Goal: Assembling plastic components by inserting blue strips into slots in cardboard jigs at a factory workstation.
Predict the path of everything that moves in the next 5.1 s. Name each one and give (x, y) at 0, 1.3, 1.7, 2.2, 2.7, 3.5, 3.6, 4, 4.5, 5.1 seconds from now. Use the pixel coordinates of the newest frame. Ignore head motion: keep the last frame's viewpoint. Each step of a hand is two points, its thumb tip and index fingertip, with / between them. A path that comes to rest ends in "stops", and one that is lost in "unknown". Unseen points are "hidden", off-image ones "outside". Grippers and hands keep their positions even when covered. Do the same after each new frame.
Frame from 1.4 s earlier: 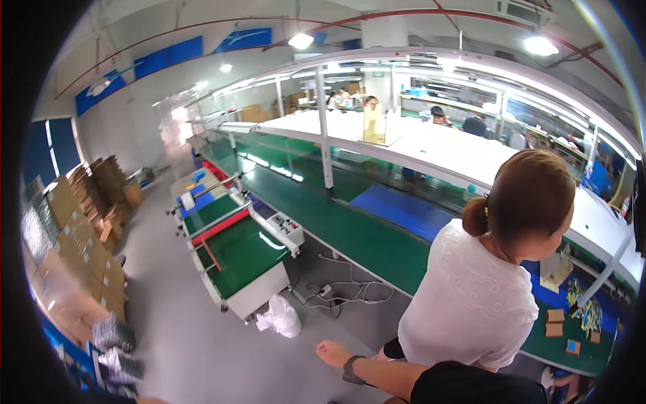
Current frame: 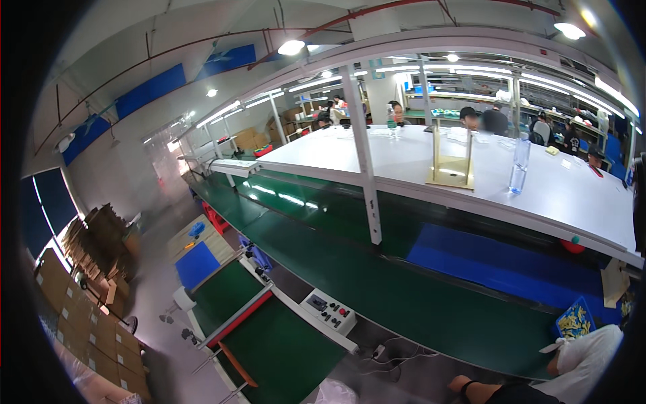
right hand: (447, 390)/(451, 390) outside outside unknown

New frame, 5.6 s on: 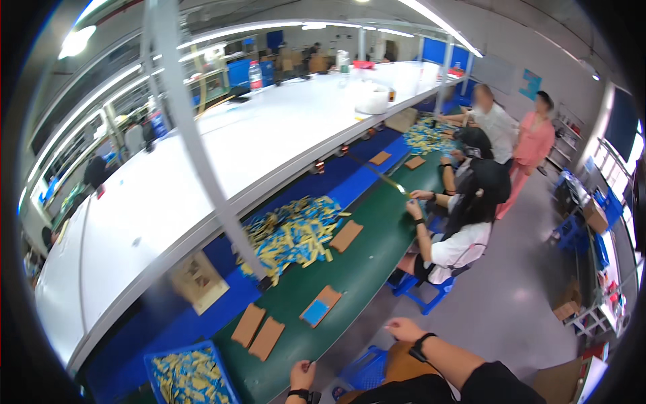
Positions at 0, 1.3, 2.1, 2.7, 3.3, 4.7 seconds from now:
blue plastic stool: (366, 368) (366, 368) (366, 368) (366, 368) (381, 373) outside
left hand: (311, 365)/(304, 365) (315, 353)/(307, 359) (320, 348)/(310, 350) outside unknown
right hand: (382, 329)/(384, 326) (364, 310)/(361, 298) (375, 302)/(366, 287) (419, 372)/(418, 364) (387, 385)/(382, 379) outside

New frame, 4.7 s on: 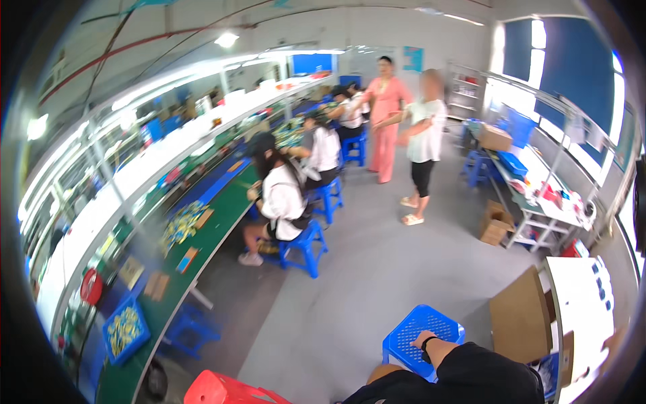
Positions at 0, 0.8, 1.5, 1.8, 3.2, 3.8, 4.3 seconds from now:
blue plastic stool: (422, 339) (453, 324) (427, 306) (382, 288) (328, 277) (274, 300) (260, 309)
left hand: (305, 402)/outside (345, 386)/(339, 390) (349, 397)/(344, 400) outside (347, 370)/(350, 375) (271, 365)/(274, 367) (266, 352)/(271, 357)
right hand: (410, 344)/(422, 341) (451, 335)/(459, 333) (424, 315)/(432, 310) (388, 301)/(393, 294) (334, 284)/(336, 280) (276, 300)/(278, 302) (261, 309)/(262, 309)

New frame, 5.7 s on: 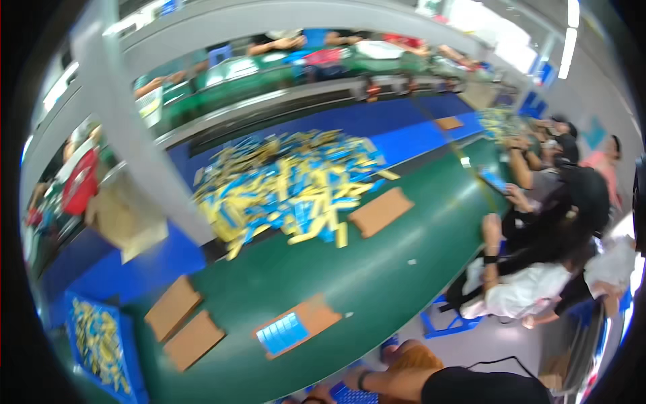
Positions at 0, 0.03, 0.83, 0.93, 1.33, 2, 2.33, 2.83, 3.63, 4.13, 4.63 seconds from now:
blue and yellow plastic strip: (342, 234) (342, 234) (342, 251) (345, 272) (373, 318) (358, 319) (350, 320) (309, 316) hidden hidden hidden
left hand: (334, 400)/(331, 392) (335, 399)/(332, 391) (346, 352)/(341, 342) (349, 358)/(345, 348) (344, 391)/(343, 380) (344, 374)/(335, 362) (317, 400)/(304, 392) (334, 372)/(325, 359) (331, 369)/(323, 340) (306, 349)/(298, 312) (320, 354)/(319, 338)
right hand: (349, 386)/(348, 383) (348, 387)/(348, 383) (341, 286)/(349, 265) (350, 310)/(357, 286) (382, 341)/(375, 330) (366, 338)/(358, 332) (359, 333)/(351, 322) (323, 329)/(309, 318) (329, 284)/(326, 261) (336, 245)/(339, 244) (341, 353)/(337, 349)

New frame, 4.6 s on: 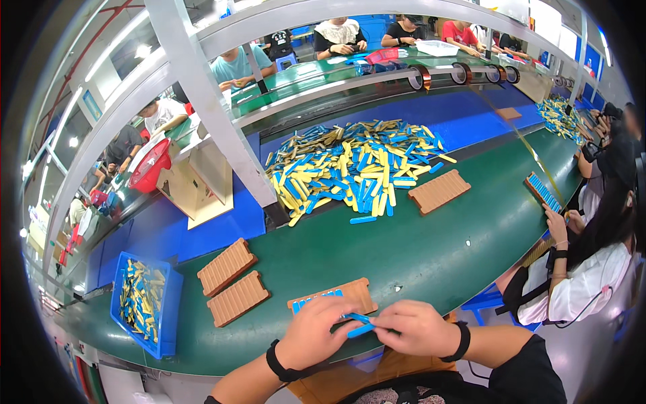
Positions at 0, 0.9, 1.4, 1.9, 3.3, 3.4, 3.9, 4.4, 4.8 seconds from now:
brown slotted jig with blue strips: (332, 302) (338, 303) (342, 299) (331, 306) (319, 311) (324, 312) (463, 273) (529, 206) (539, 202)
small bunch of blue strips: (361, 325) (351, 303) (352, 300) hidden hidden hidden hidden hidden hidden
blue plastic strip: (363, 219) (363, 219) (363, 219) (358, 222) (362, 296) (362, 296) hidden hidden hidden
left hand: (354, 328)/(356, 308) (335, 315)/(348, 297) (338, 325)/(349, 302) (330, 327)/(331, 290) (300, 346)/(297, 306) (301, 346)/(300, 307) (395, 311)/(397, 269) (487, 243)/(469, 223) (492, 253)/(473, 233)
right hand: (377, 328)/(373, 321) (366, 322)/(361, 307) (370, 328)/(361, 299) (366, 229)/(367, 225) (379, 327)/(372, 311) (386, 342)/(382, 327) (415, 360)/(416, 355) (433, 355)/(431, 351) (433, 349)/(432, 345)

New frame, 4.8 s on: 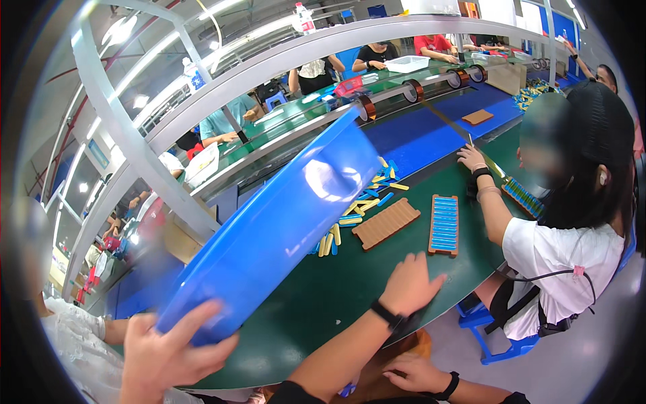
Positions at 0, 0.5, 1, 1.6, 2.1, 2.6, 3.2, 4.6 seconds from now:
empty brown slotted jig: (386, 223) (386, 223) (386, 223) (379, 236) (319, 329) (321, 327) (306, 330) (299, 325)
left hand: (445, 279)/(425, 260) (373, 400)/(374, 381) (319, 370)/(317, 359) (311, 369)/(311, 359) (316, 369)/(298, 339) (308, 351)/(299, 317) (294, 350)/(283, 322) (275, 344)/(284, 338)
right hand: (389, 375)/(389, 371) (389, 351)/(387, 342) (360, 286)/(372, 247) (354, 286)/(371, 264) (323, 366)/(313, 339) (355, 332)/(340, 300) (335, 330)/(325, 306) (306, 350)/(305, 344)

